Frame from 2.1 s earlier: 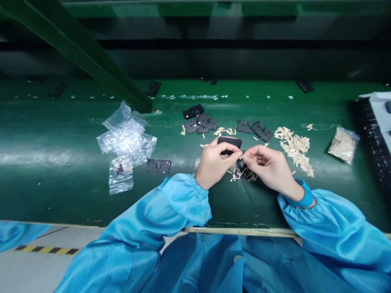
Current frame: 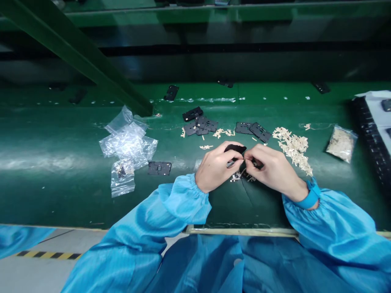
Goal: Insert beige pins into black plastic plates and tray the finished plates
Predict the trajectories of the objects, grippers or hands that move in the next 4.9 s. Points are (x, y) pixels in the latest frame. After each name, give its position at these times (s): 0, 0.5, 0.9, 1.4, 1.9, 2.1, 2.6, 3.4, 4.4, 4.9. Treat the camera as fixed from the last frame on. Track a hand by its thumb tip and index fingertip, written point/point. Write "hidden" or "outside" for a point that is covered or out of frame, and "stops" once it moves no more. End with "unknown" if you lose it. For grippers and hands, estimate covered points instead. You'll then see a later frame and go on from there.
black plastic plate: (235, 151) (231, 147) (231, 146) (231, 147) (225, 141) (228, 143) (226, 143) (228, 144) (228, 146) (231, 152)
small pin piece: (244, 160) (242, 155) (241, 155) (241, 156) (238, 148) (240, 152) (245, 153) (241, 152) (241, 155) (245, 154)
left hand: (239, 160)/(244, 161) (236, 157)/(239, 158) (236, 156)/(240, 157) (235, 159)/(239, 158) (231, 150)/(234, 147) (234, 154)/(238, 148) (238, 155)/(238, 145) (238, 155)/(239, 145) (237, 153)/(236, 155) (234, 154)/(230, 139)
right hand: (249, 161)/(245, 164) (248, 157)/(246, 159) (241, 156)/(241, 158) (240, 158)/(242, 161) (254, 148)/(251, 144) (241, 151)/(242, 157) (248, 148)/(250, 154) (249, 149)/(251, 155) (240, 154)/(244, 156) (244, 154)/(248, 156)

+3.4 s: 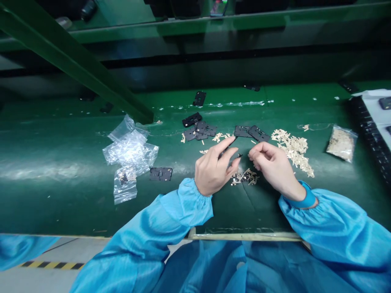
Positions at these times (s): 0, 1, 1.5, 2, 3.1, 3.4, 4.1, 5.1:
black plastic plate: (227, 147) (228, 149) (231, 156) (231, 156) (231, 155) (231, 155) stops
small pin piece: (241, 155) (240, 158) (244, 157) (241, 163) (241, 164) (241, 163) (241, 159) (245, 159)
left hand: (237, 159)/(238, 148) (237, 156)/(236, 158) (234, 158)/(229, 143) (232, 155)/(233, 142) (231, 156)/(234, 143) (232, 156)/(234, 142) (233, 153)/(232, 140) (234, 150)/(231, 137)
right hand: (248, 152)/(251, 158) (239, 157)/(244, 159) (244, 156)/(247, 158) (244, 164)/(246, 165) (244, 167)/(245, 167) (241, 162)/(244, 166) (241, 158)/(244, 164) (244, 158)/(248, 162)

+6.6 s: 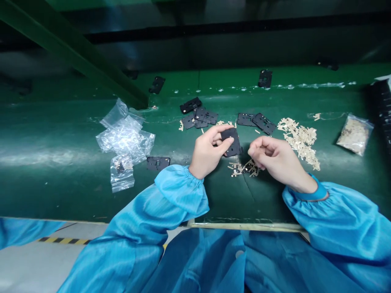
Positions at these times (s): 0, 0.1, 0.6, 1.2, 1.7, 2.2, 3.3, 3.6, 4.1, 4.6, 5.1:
black plastic plate: (230, 142) (230, 141) (232, 143) (231, 143) (231, 143) (232, 143) (233, 143) (233, 144) (236, 146) (234, 145) (238, 149)
left hand: (233, 140)/(232, 128) (234, 140)/(232, 127) (232, 143)/(234, 130) (229, 143)/(231, 130) (231, 143)/(234, 131) (234, 142)/(234, 128) (235, 141)/(234, 128) (236, 140)/(234, 127) (239, 141)/(237, 127) (237, 139)/(233, 127) (243, 144)/(239, 131)
right hand: (247, 151)/(251, 154) (247, 150)/(251, 152) (241, 155)/(245, 156) (242, 154)/(246, 155) (240, 153)/(246, 156) (240, 152)/(246, 153) (244, 151)/(249, 156) (247, 146)/(247, 155) (249, 154)/(251, 158) (245, 160)/(246, 157) (250, 155)/(251, 163)

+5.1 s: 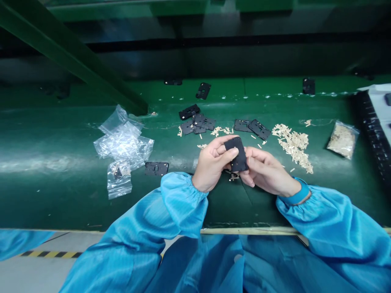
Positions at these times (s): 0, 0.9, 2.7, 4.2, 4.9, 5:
black plastic plate: (236, 154) (229, 147) (227, 145) (229, 147) (223, 144) (223, 144)
black plastic plate: (309, 86) (309, 86) hidden (248, 121) outside outside
small stack of black plastic plates: (252, 128) (252, 128) (252, 128) (242, 126) (339, 119) (364, 125)
left hand: (240, 149)/(236, 137) (232, 142)/(227, 130) (230, 141)/(224, 133) (233, 143)/(229, 133) (227, 141)/(219, 129) (227, 141)/(219, 128)
right hand: (247, 159)/(248, 167) (239, 165)/(237, 159) unknown

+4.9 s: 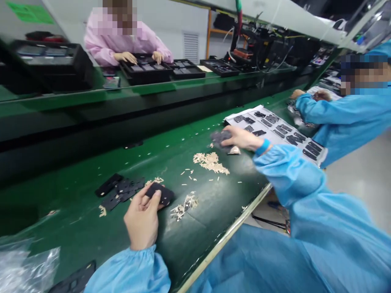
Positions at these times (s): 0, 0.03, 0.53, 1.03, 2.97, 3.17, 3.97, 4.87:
black plastic plate: (159, 195) (160, 195) (157, 195) (156, 195) (160, 195) (156, 195) (155, 195) (165, 201)
black plastic plate: (222, 137) (233, 135) (282, 130) (287, 130) (264, 150) (282, 155) hidden hidden
small stack of black plastic plates: (219, 140) (231, 138) (266, 139) (266, 139) (266, 139) (266, 139) hidden hidden
left hand: (160, 190)/(151, 183) (160, 190)/(151, 183) (159, 190)/(147, 183) (159, 191)/(146, 184) (160, 191)/(150, 184) (159, 191)/(148, 184) (153, 193)/(145, 195) (168, 194)/(169, 193)
right hand: (222, 144)/(221, 138) (232, 140)/(230, 134) (276, 128)/(276, 128) (282, 130)/(283, 130) (265, 152)/(260, 151) (283, 157)/(281, 156) (173, 189)/(173, 190) (177, 191)/(177, 192)

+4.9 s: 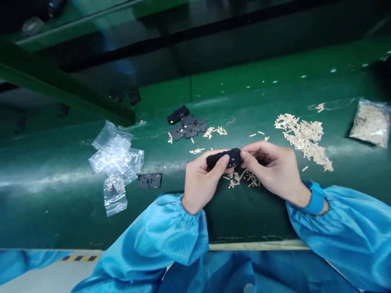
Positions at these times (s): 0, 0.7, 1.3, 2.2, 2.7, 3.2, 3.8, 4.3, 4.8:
black plastic plate: (224, 160) (223, 161) (225, 163) (226, 165) (227, 166) (227, 166) (221, 160) (230, 171) (227, 168)
left hand: (231, 155)/(231, 152) (231, 155)/(230, 155) (232, 158)/(231, 157) (232, 159)/(232, 159) (232, 160)/(233, 159) (231, 160)/(234, 159) (225, 154)/(227, 153) (234, 164)/(235, 163) (232, 164)/(233, 160)
right hand: (242, 155)/(240, 156) (252, 151)/(249, 158) (246, 155)/(245, 157) (248, 162)/(245, 161) (250, 165)/(244, 167) (248, 169)/(244, 168) (248, 175)/(238, 169) (248, 171)/(238, 157) (248, 179)/(247, 174)

